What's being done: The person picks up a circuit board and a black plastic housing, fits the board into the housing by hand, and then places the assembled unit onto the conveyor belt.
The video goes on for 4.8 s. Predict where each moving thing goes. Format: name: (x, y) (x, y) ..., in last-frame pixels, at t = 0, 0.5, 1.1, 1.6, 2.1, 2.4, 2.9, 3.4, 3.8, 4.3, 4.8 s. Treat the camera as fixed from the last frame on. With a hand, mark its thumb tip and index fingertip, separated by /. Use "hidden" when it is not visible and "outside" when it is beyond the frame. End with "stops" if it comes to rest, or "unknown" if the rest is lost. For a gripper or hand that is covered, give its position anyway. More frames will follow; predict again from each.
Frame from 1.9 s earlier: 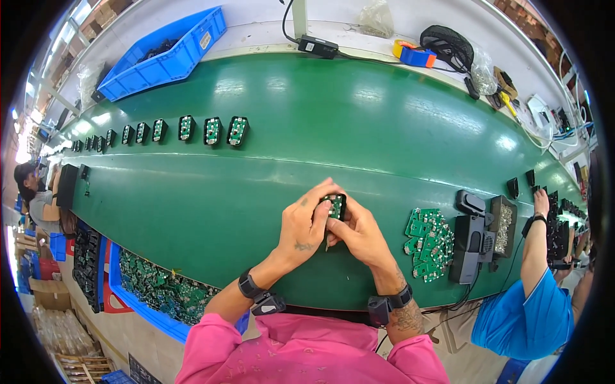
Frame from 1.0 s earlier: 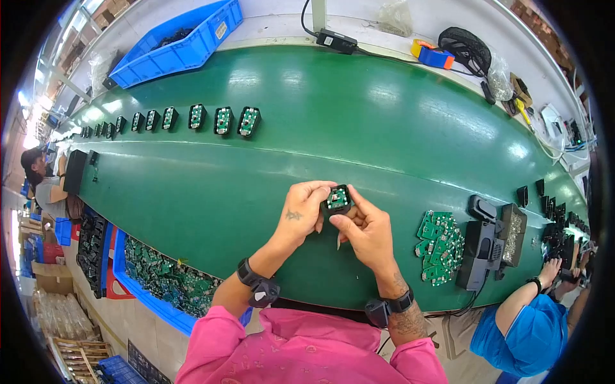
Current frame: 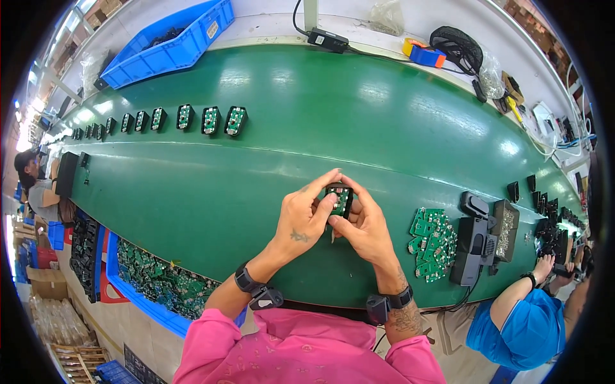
black plastic housing: (338, 202) (344, 203) (345, 196) (339, 190) (352, 193) (357, 197) (356, 202) (357, 201) (366, 210) (378, 213) (359, 198)
green circuit board: (338, 201) (342, 204) (351, 198) (352, 192) (357, 205) (361, 207) (356, 207) (356, 202) stops
left hand: (331, 195)/(338, 174) (332, 199)/(340, 178) (345, 219)/(350, 178) (346, 210)/(338, 168) (353, 210)/(355, 177) (354, 204)/(357, 175) (354, 204)/(357, 184) (344, 200)/(350, 183) (350, 221)/(357, 203) (361, 220)/(370, 197) (351, 201)/(346, 173)
right hand: (332, 215)/(341, 178) (332, 217)/(343, 178) (349, 215)/(355, 173) (347, 206)/(353, 179) (364, 202)/(360, 203) (373, 202)/(370, 201) (360, 202)/(366, 198) (357, 203)/(361, 180) (361, 218)/(368, 199) (367, 229)/(379, 215) (369, 206)/(375, 189)

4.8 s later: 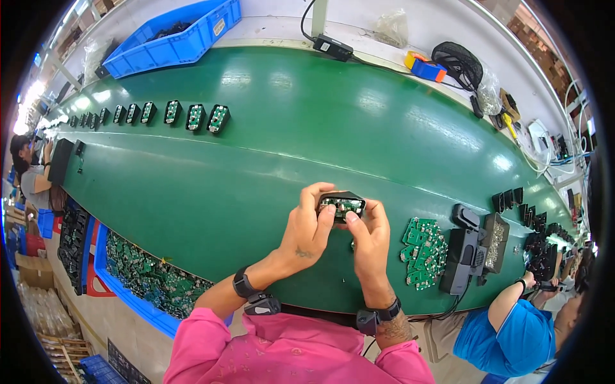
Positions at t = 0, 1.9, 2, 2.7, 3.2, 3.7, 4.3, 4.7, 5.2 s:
black plastic housing: (342, 204) (358, 222) (364, 230) (346, 206) (349, 207) (354, 213) (360, 228) (384, 213) (364, 223)
green circuit board: (342, 207) hidden hidden (346, 207) (348, 208) (355, 216) (363, 223) hidden hidden
left hand: (332, 208)/(330, 178) (356, 231)/(361, 205) (360, 235)/(366, 217) (353, 227)/(334, 188) (351, 224)/(346, 189) (359, 229)/(351, 197) (365, 242)/(363, 214) (355, 230)/(364, 217) (344, 221)/(362, 199)
right hand: (352, 214)/(359, 197) (368, 222)/(352, 194) (378, 226)/(351, 193) (381, 228)/(369, 184) (362, 225)/(368, 191) (365, 219)/(368, 187) (366, 213)/(344, 205) (384, 224)/(397, 199) (369, 232)/(377, 214)

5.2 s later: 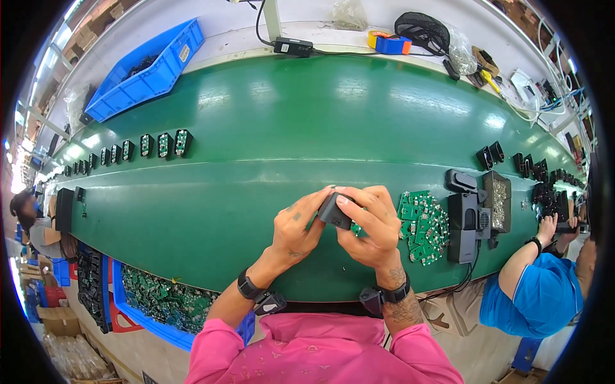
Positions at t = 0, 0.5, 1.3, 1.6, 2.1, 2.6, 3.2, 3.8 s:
left hand: (320, 213)/(330, 188) (320, 216)/(329, 194) (324, 218)/(333, 200) (302, 204)/(311, 180) (331, 218)/(323, 179) (331, 210)/(320, 186) (339, 211)/(335, 197) (340, 212)/(337, 195)
right hand: (342, 220)/(341, 200) (339, 224)/(339, 202) (332, 226)/(342, 202) (327, 228)/(336, 194) (332, 223)/(348, 189) (334, 216)/(346, 187) (343, 205)/(339, 184) (344, 202)/(343, 185)

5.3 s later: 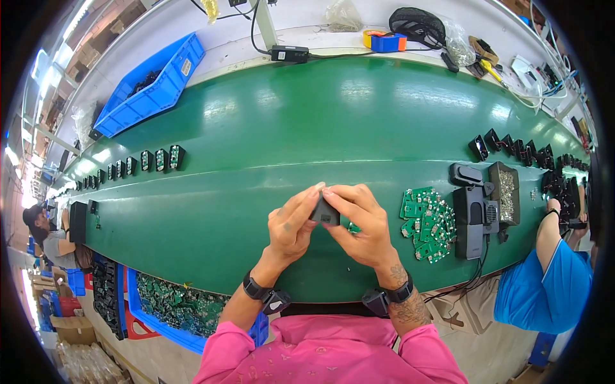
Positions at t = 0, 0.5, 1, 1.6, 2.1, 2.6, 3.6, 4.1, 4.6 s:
black plastic housing: (326, 210) (327, 222) (330, 221) (331, 217) (335, 213) (336, 218) (341, 198) (342, 200) (340, 211)
left hand: (321, 215)/(316, 186) (309, 215)/(319, 200) (317, 216)/(323, 202) (316, 214)/(324, 198) (320, 209)/(326, 190) (327, 205)/(333, 206) (342, 219)/(334, 181) (338, 213)/(328, 189) (341, 217)/(325, 205)
right hand: (330, 221)/(328, 193) (334, 232)/(325, 204) (337, 229)/(331, 199) (338, 227)/(333, 197) (340, 213)/(337, 186) (340, 206)/(336, 215) (346, 210)/(348, 181) (342, 212)/(352, 185) (336, 214)/(352, 191)

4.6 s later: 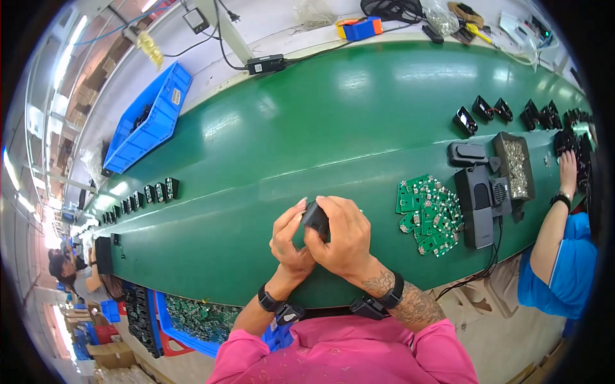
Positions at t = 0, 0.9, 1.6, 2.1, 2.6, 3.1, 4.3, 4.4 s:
black plastic housing: (316, 220) (314, 216) (313, 202) (306, 221) (321, 214) (301, 234) (254, 227) (254, 227)
green circuit board: hidden hidden hidden (309, 227) (310, 228) hidden (244, 241) (244, 241)
black plastic housing: (465, 122) (465, 122) (465, 122) (465, 122) (465, 122) (465, 122) (449, 137) (443, 134)
left hand: (322, 225)/(299, 216) (322, 224)/(298, 215) (313, 218)/(290, 188) (307, 231)/(304, 200) (296, 221)/(300, 209) (285, 231)/(284, 220) (335, 232)/(326, 212) (336, 236)/(329, 215)
right hand: (313, 224)/(322, 198) (310, 224)/(321, 199) (311, 218)/(324, 189) (333, 202)/(335, 188) (333, 204)/(327, 196) (307, 224)/(307, 212) (453, 129)/(456, 127) (449, 129)/(449, 127)

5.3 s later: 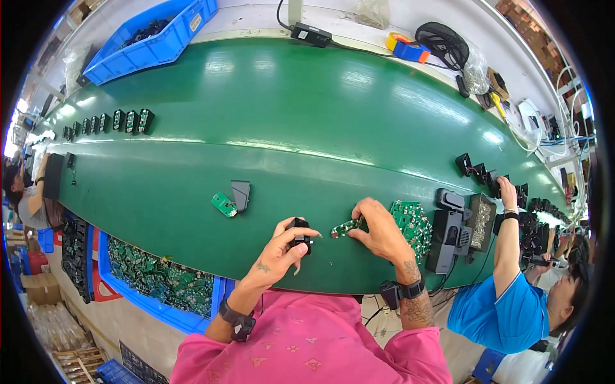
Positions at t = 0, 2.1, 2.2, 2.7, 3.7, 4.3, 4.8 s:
green circuit board: (347, 228) (327, 233) (327, 233) (330, 238) (344, 239) (337, 234) (330, 229)
black plastic housing: (300, 236) (323, 219) (323, 220) (323, 228) (327, 234) (338, 225) (330, 227)
left hand: (307, 247)/(311, 245) (318, 239)/(325, 211) (319, 240)/(326, 212) (318, 248)/(333, 223) (324, 250)/(328, 217) (320, 235)/(335, 209) (324, 226)/(327, 209)
right hand: (353, 233)/(355, 214) (333, 244)/(336, 243) (334, 245)/(337, 244) (334, 250)/(336, 250) (347, 237)/(342, 245) (339, 234)/(343, 244) (338, 228)/(340, 220)

